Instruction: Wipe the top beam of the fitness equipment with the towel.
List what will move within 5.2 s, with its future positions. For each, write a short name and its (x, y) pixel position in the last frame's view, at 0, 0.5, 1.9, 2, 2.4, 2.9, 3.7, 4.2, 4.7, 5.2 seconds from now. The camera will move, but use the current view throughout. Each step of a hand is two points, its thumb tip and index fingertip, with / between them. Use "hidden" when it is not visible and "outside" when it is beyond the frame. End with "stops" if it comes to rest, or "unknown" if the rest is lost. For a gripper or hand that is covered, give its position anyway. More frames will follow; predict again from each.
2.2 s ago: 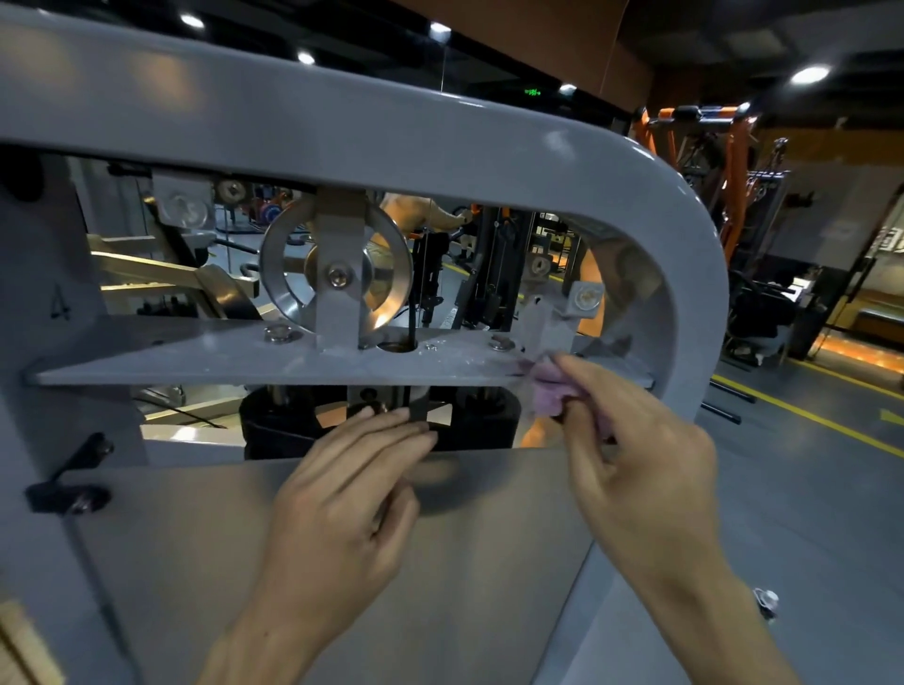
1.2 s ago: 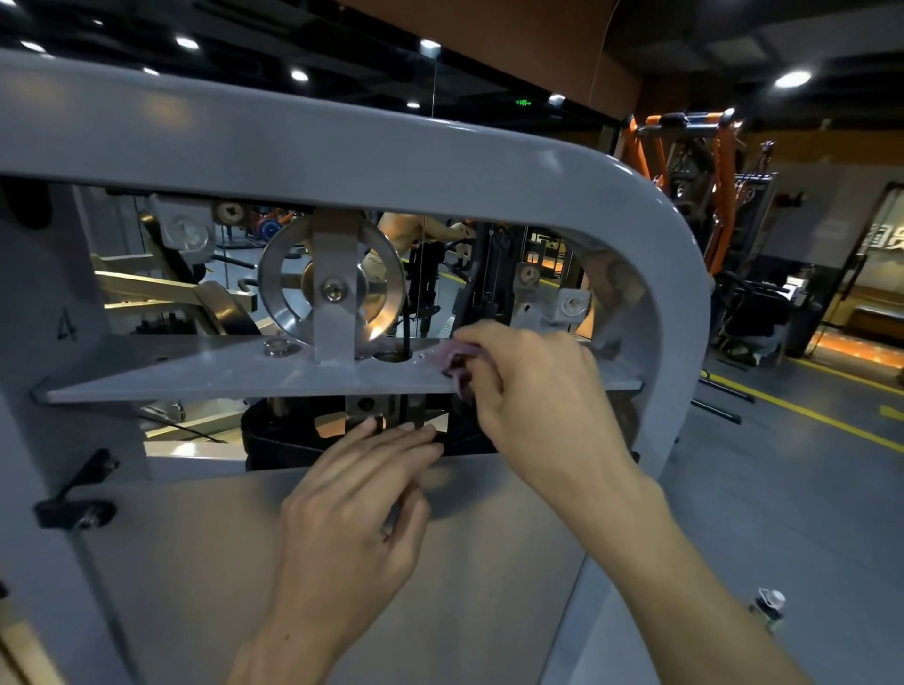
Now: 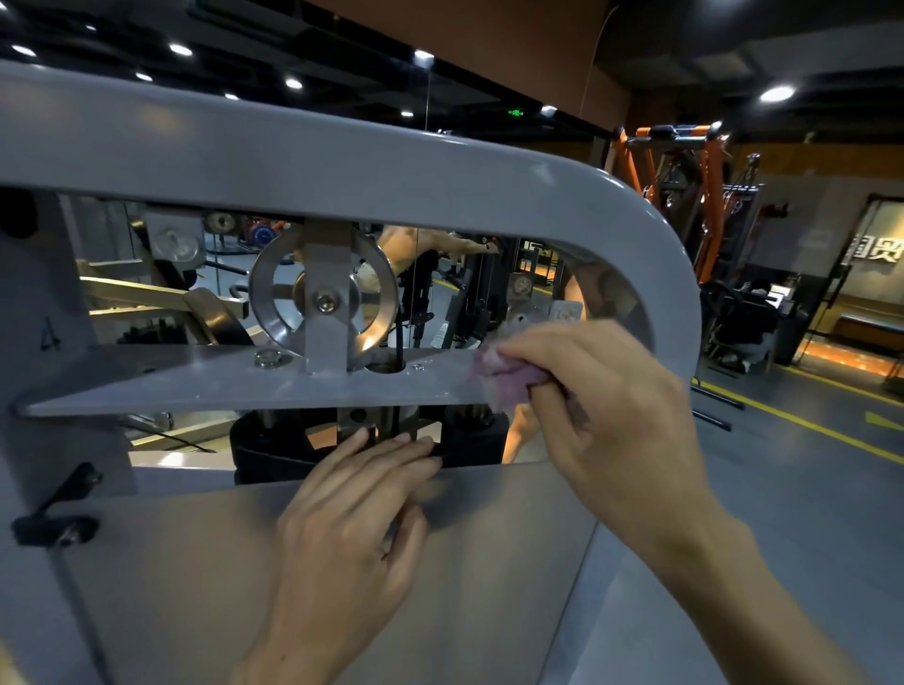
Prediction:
small purple towel: (506, 374) (502, 365) (494, 360) (488, 357) (475, 365) (458, 376) (493, 332) (379, 385) (478, 386) (534, 386)
right hand: (545, 363)/(509, 343) (498, 342)/(470, 351) (459, 320)/(464, 330) (461, 323)/(464, 333) (435, 329)/(425, 326) (418, 346)/(408, 353) (480, 306)/(460, 309) (421, 425)/(403, 402) (519, 415)/(488, 390) (568, 404)/(546, 383)

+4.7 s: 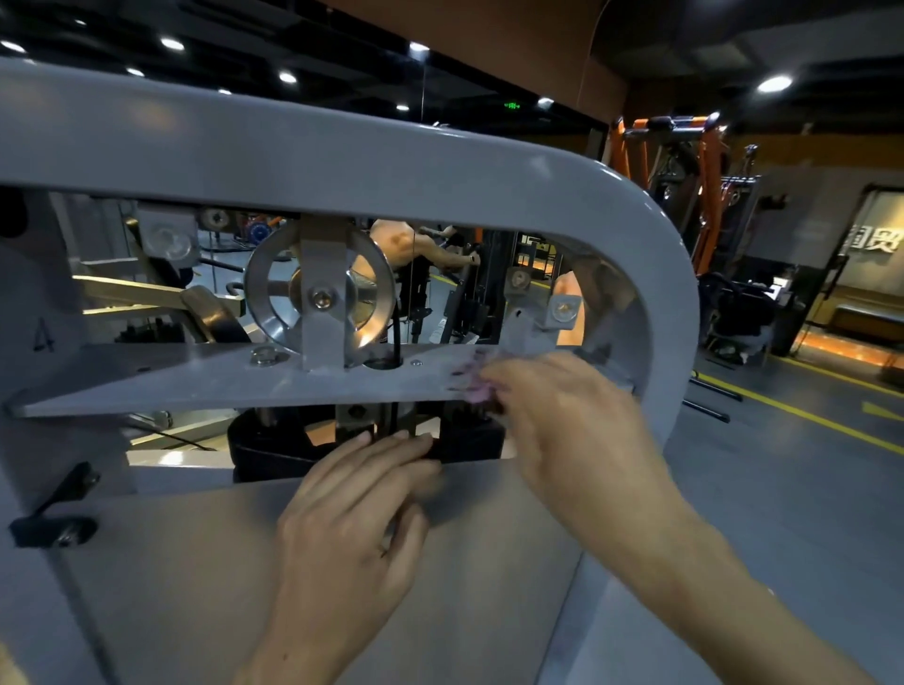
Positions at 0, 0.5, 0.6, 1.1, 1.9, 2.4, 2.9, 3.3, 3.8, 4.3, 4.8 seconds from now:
small purple towel: (476, 381) (532, 380) (555, 383) (467, 409) (305, 396) (251, 405) (245, 397) (129, 398) (57, 421) outside (29, 399)
left hand: (410, 499)/(441, 475) (418, 488)/(444, 468) (420, 485)/(444, 466) (412, 502)/(440, 471) (265, 529)/(309, 473) (272, 545)/(306, 478) (192, 546)/(243, 485) (143, 550)/(190, 487) (178, 562)/(179, 487) (148, 564)/(198, 495) (152, 564)/(204, 497)
right hand: (517, 410)/(486, 385) (566, 398)/(544, 377) (588, 397)/(565, 377) (501, 432)/(464, 382) (347, 418)/(315, 384) (294, 419)/(261, 375) (265, 403)/(236, 365) (166, 414)/(123, 372) (101, 432)/(51, 387) (40, 413)/outside (62, 385)/(48, 410)

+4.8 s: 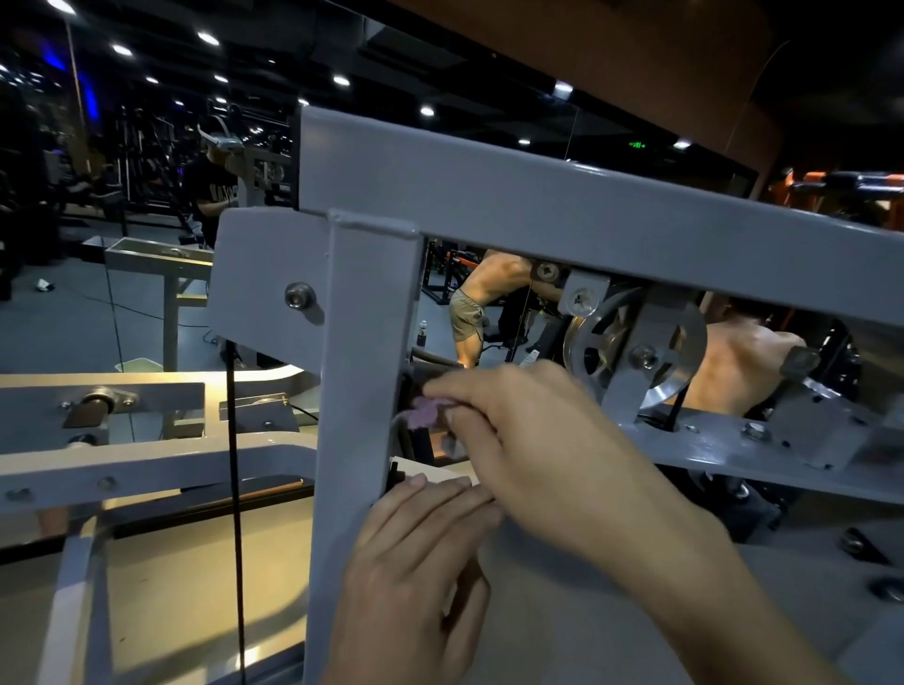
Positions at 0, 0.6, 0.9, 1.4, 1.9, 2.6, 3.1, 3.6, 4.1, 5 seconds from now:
small purple towel: (427, 414) (458, 374) (464, 407) (516, 440) (613, 392) (525, 417) (535, 425) (573, 439) (494, 422) (447, 364)
right hand: (454, 407)/(435, 425) (459, 382)/(474, 402) (471, 420)/(469, 408) (571, 451)/(512, 391) (646, 404)/(619, 359) (553, 436)/(520, 432) (584, 439)/(525, 419) (619, 441)/(547, 420) (527, 441)/(477, 419) (473, 381)/(475, 394)

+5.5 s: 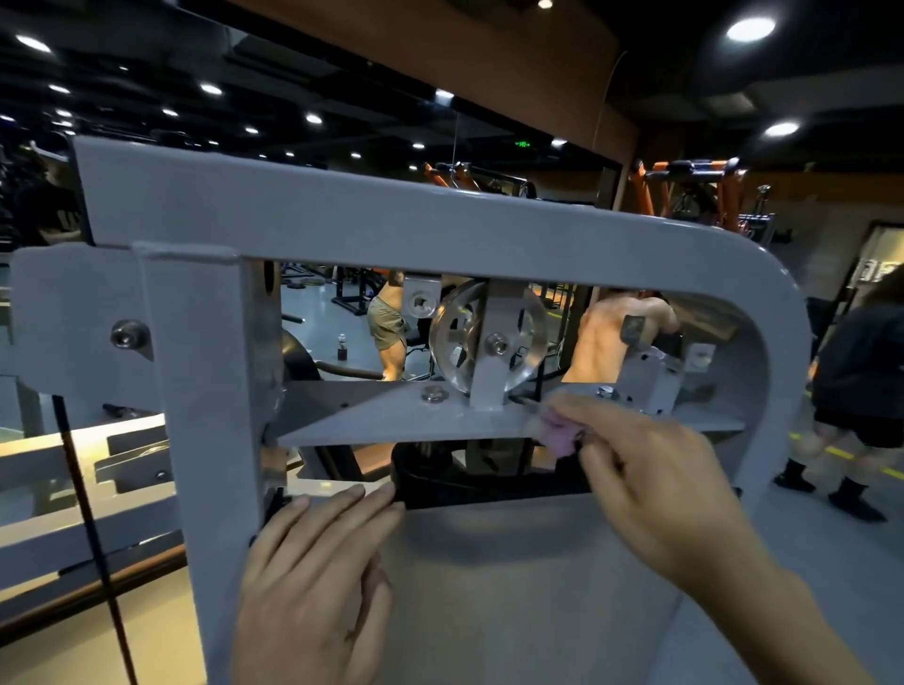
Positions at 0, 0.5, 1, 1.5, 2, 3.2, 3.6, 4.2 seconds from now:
small purple towel: (559, 427) (553, 380) (547, 383) (553, 396) (559, 410) (729, 388) (682, 407) (724, 428)
right hand: (593, 437)/(545, 407) (567, 375)/(563, 401) (546, 372)/(551, 400) unknown

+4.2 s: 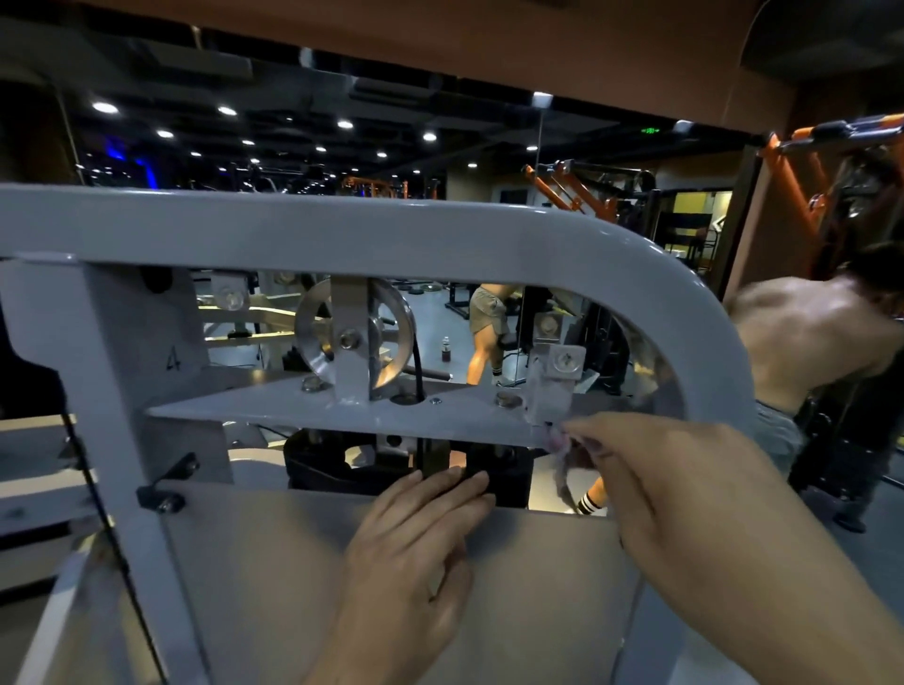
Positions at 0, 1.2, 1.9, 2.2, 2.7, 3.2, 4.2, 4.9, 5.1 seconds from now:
small purple towel: (568, 448) hidden (410, 394) (258, 404) (4, 522) outside outside outside outside
left hand: (457, 545)/(494, 506) (351, 545)/(389, 500) (278, 555)/(320, 505) (159, 571)/(209, 514) outside outside outside outside outside
right hand: (606, 463)/(560, 459) (398, 352)/(383, 358) (443, 415)/(422, 418) (258, 418)/(253, 400) outside outside outside outside outside

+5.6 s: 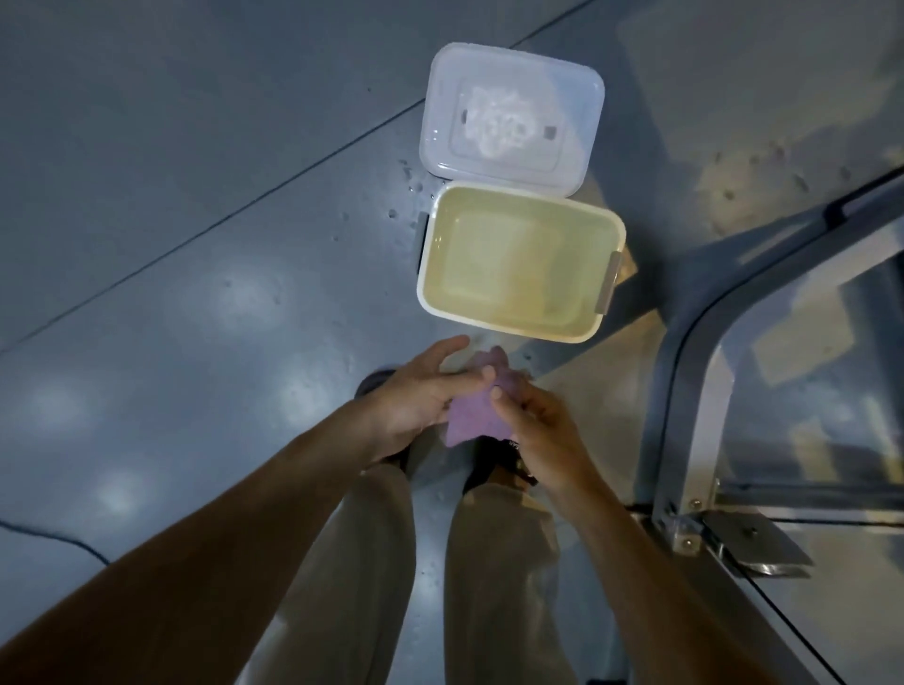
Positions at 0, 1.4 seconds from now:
small purple towel: (482, 403) (491, 327)
left hand: (490, 375)/(474, 348) (480, 329)/(489, 309)
right hand: (489, 386)/(481, 381) (506, 313)/(513, 296)

